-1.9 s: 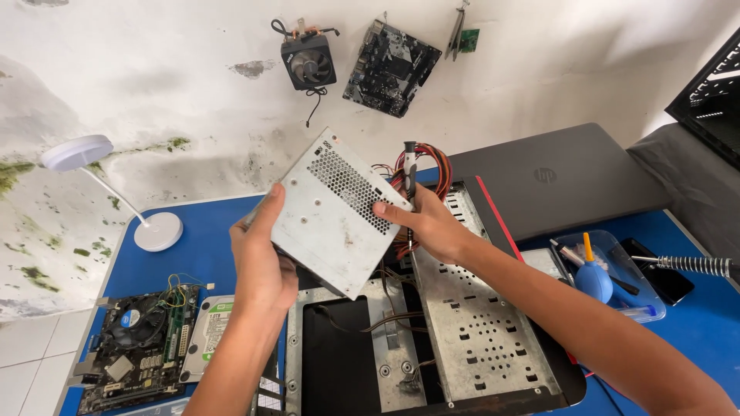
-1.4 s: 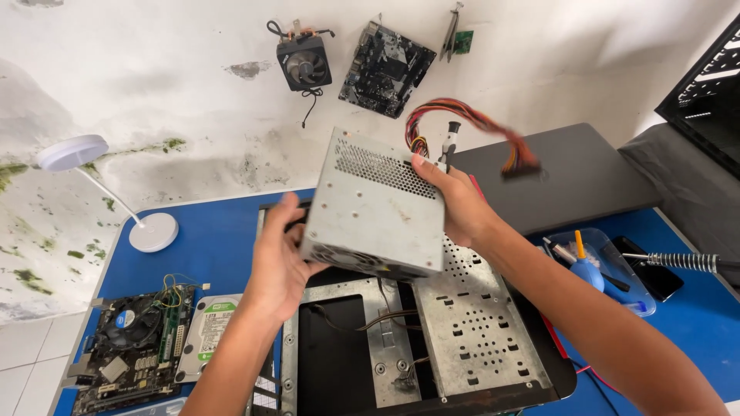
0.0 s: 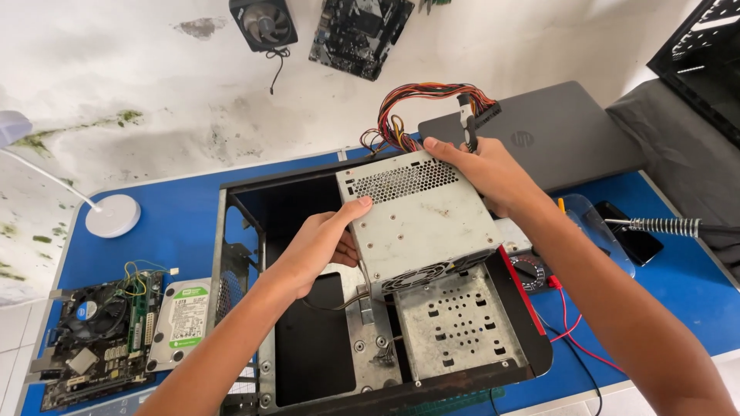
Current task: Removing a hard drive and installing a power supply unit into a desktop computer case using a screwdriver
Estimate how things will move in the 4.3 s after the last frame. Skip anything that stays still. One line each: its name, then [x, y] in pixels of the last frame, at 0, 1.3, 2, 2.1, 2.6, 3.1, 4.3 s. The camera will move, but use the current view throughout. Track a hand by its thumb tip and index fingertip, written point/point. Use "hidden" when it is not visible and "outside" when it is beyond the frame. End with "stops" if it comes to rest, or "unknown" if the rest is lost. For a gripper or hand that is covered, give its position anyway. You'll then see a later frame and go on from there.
grey metal power supply unit: [419, 222] [421, 220] [408, 220] [408, 220] [405, 220] [406, 220] [398, 219]
white and black screwdriver: [468, 127] [432, 126] [420, 133] [421, 134] [417, 138] [422, 136] [410, 138]
left hand: [373, 201]/[363, 226] [378, 181]/[331, 151] [373, 179]/[386, 179] [373, 179]/[386, 178] [375, 179]/[386, 178] [375, 181]/[385, 178] [385, 186]/[393, 177]
right hand: [425, 145]/[462, 167] [429, 104]/[418, 127] [409, 130]/[408, 147] [409, 130]/[411, 147] [406, 139]/[401, 153] [411, 134]/[405, 153] [397, 146]/[398, 103]

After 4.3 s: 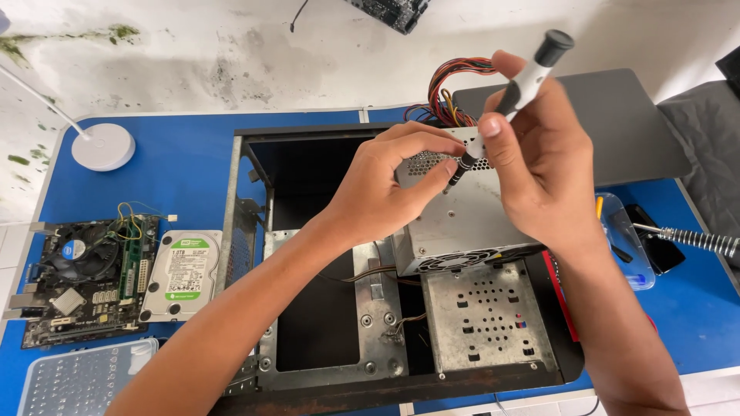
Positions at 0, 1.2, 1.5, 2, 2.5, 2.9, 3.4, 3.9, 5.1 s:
grey metal power supply unit: [462, 206] [459, 202] [459, 200] [462, 204] [461, 198] [458, 197] [469, 194] [464, 195] [444, 193]
white and black screwdriver: [504, 111] [505, 110] [504, 111] [508, 113] [557, 118] [550, 166] [607, 268] [590, 263] [490, 171]
left hand: [455, 164]/[464, 155] [474, 177]/[472, 167] [472, 179]/[471, 168] [477, 174]/[467, 175] [452, 195]/[456, 164] [446, 229]/[462, 155] [439, 274]/[452, 164] [445, 225]/[449, 156] [434, 220]/[451, 153]
right hand: [489, 119]/[496, 63] [474, 124]/[510, 141] [472, 126]/[512, 146] [481, 88]/[530, 139] [589, 70]/[549, 113] [594, 125]/[552, 152] [665, 256]/[625, 259] [634, 250]/[594, 254] [486, 164]/[469, 170]

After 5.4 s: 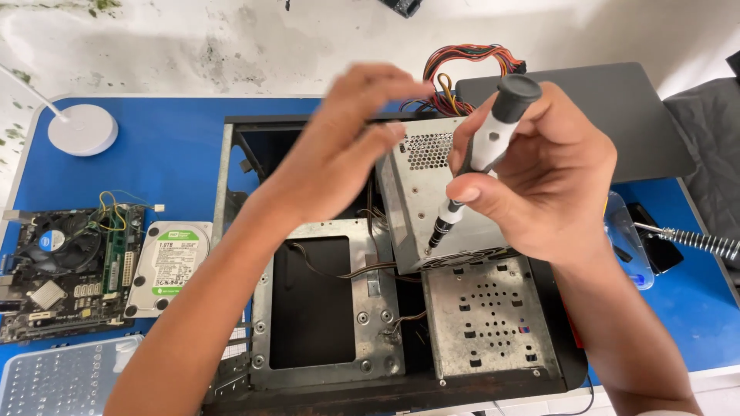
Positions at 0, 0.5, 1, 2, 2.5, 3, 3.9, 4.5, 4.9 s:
white and black screwdriver: [478, 164] [498, 167] [498, 167] [500, 166] [491, 171] [479, 162] [494, 167] [500, 170] [506, 180]
left hand: [402, 125]/[432, 95] [454, 245]/[466, 242] [463, 252]/[441, 246] [464, 233]/[474, 217] [466, 236]/[461, 233] [480, 224]/[438, 208] [479, 246]/[455, 230] [467, 226]/[467, 231] [496, 254]/[441, 233]
right hand: [456, 188]/[478, 136] [479, 206]/[475, 164] [488, 205]/[455, 154] [468, 215]/[485, 173] [454, 219]/[495, 180] [462, 231]/[466, 168] [454, 208]/[486, 179] [445, 219]/[478, 176] [485, 219]/[463, 204]

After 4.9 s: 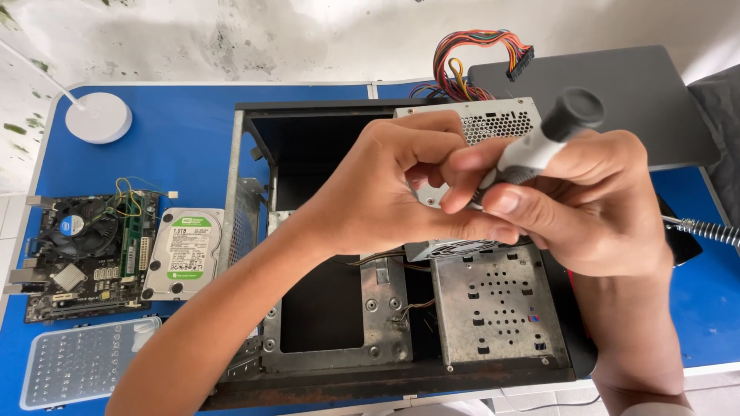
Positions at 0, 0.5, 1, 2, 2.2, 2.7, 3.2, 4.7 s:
white and black screwdriver: [520, 162] [523, 158] [523, 171] [522, 160] [508, 139] [497, 162] [500, 153] [513, 182]
left hand: [508, 237]/[453, 215] [475, 208]/[491, 205] [487, 234]/[448, 207] [495, 227]/[464, 217] [489, 210]/[456, 205] [472, 229]/[488, 209] [487, 224]/[456, 214] [468, 174]/[453, 136]
right hand: [497, 202]/[475, 186] [466, 185]/[527, 165] [512, 211]/[501, 205] [514, 191]/[488, 202] [461, 183]/[477, 126] [474, 193]/[487, 170] [478, 209]/[497, 125] [488, 208]/[494, 158]

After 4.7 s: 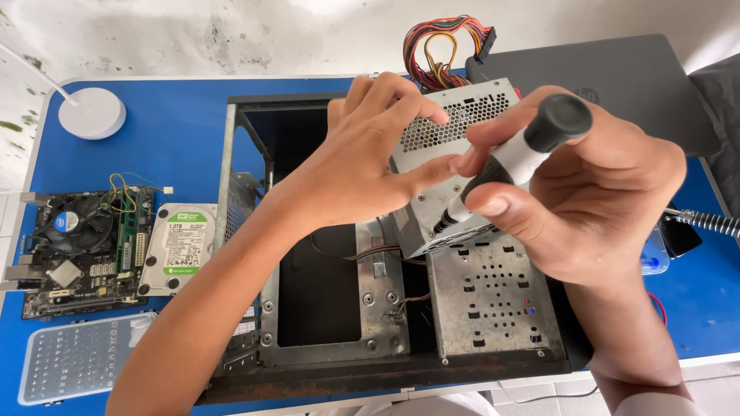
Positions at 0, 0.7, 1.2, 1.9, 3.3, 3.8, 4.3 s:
white and black screwdriver: [503, 171] [501, 146] [520, 135] [521, 134] [488, 144] [493, 146] [503, 131]
left hand: [459, 164]/[446, 127] [457, 176]/[465, 147] [468, 172]/[466, 140] [463, 183]/[467, 149] [434, 176]/[468, 147] [446, 178]/[444, 150] [451, 171]/[467, 149]
right hand: [477, 197]/[484, 146] [479, 162]/[515, 135] [461, 154]/[504, 120] [514, 166]/[490, 124] [411, 158]/[493, 198] [439, 172]/[465, 184] [441, 144]/[515, 196]

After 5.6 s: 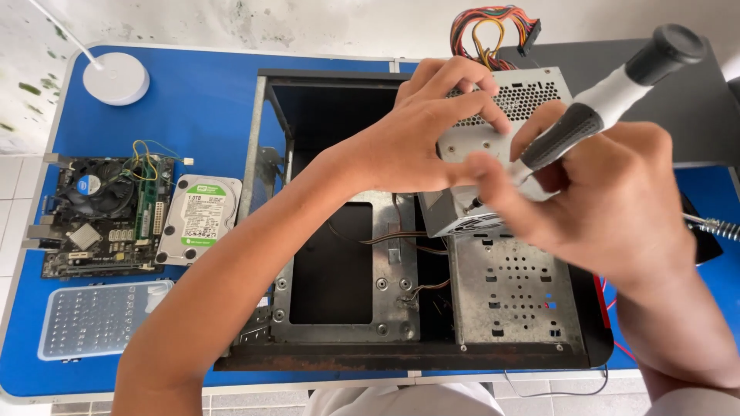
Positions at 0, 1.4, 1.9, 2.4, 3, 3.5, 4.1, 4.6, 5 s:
white and black screwdriver: [572, 125] [564, 130] [559, 124] [563, 127] [578, 132] [579, 141] [587, 127] [575, 128] [574, 132]
left hand: [501, 167]/[505, 138] [543, 165]/[580, 146] [545, 159]/[571, 143] [558, 167]/[571, 143] [572, 164]/[579, 146] [587, 171]/[529, 159] [570, 159]/[613, 133] [559, 162]/[597, 134] [570, 156]/[579, 128]
right hand: [476, 160]/[552, 186] [499, 179]/[509, 170] [495, 201]/[506, 172] [506, 197]/[499, 177] [510, 197]/[503, 183] [517, 193]/[487, 179] [509, 202]/[510, 196] [514, 201]/[567, 150] [527, 193]/[503, 196]

